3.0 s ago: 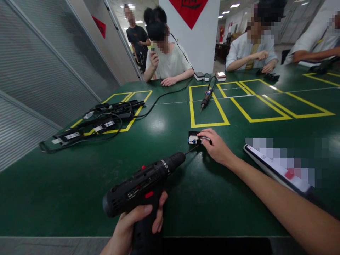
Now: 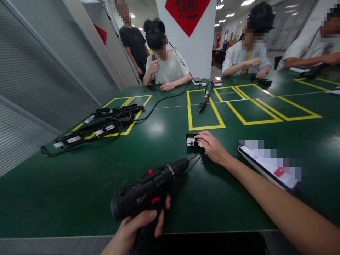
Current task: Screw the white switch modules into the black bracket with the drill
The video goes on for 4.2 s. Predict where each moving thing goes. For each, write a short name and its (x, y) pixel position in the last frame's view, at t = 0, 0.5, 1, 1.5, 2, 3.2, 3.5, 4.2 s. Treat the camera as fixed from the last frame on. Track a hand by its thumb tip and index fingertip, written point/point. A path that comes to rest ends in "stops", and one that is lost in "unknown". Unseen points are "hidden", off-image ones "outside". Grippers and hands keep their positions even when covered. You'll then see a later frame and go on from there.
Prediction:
black cordless drill: (150, 198) (167, 233) (194, 200) (214, 189) (209, 187) stops
white switch module: (192, 142) (193, 141) (193, 141) (192, 142) (200, 141) (193, 142) stops
small black retaining clip: (196, 143) (196, 143) (196, 143) (196, 143) (193, 144) (153, 141) (150, 145) (121, 160)
left hand: (157, 208)/(170, 205) (150, 250)/(160, 196) (184, 201)/(207, 174) (210, 201)/(219, 163) (194, 150)/(197, 140) (152, 144)/(160, 138) (156, 147)/(157, 142) (169, 144)/(170, 129)
right hand: (203, 140)/(195, 138) (203, 139)/(196, 138) (199, 141)/(195, 138) (198, 144)/(191, 138) (199, 143)/(193, 137) (199, 144)/(193, 139) (199, 144)/(192, 139) (196, 149)/(196, 139)

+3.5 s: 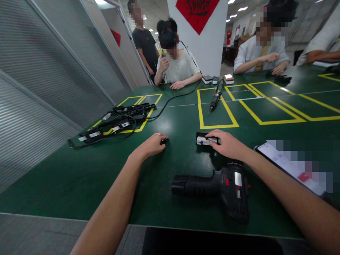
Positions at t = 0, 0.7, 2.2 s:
black bracket: (205, 135) (207, 135) (103, 174)
small black retaining clip: (164, 142) (137, 155) (137, 155)
left hand: (168, 144)/(170, 139) (182, 141)/(183, 127) (108, 175)/(94, 164)
right hand: (212, 142)/(206, 137) (209, 147)/(209, 137) (213, 135)/(210, 134)

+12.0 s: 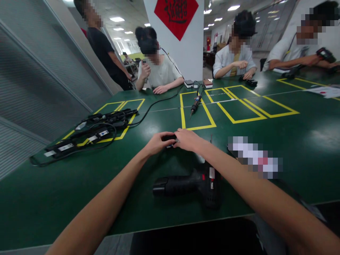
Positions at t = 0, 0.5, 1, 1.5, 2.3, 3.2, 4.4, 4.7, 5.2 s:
black cordless drill: (200, 183) (202, 183) (200, 199) (126, 212) (138, 193) (140, 188) stops
black bracket: (171, 140) (185, 137) stops
white switch module: (174, 142) (183, 142) stops
left hand: (175, 140)/(176, 135) (198, 207)/(196, 170) (186, 216)/(195, 181) (146, 241)/(161, 203) (144, 207)/(161, 193) (146, 200)/(158, 191) stops
right hand: (174, 146)/(175, 138) (185, 144)/(187, 133) (189, 128)/(189, 126) (190, 133)/(189, 129) (193, 133)/(189, 135) stops

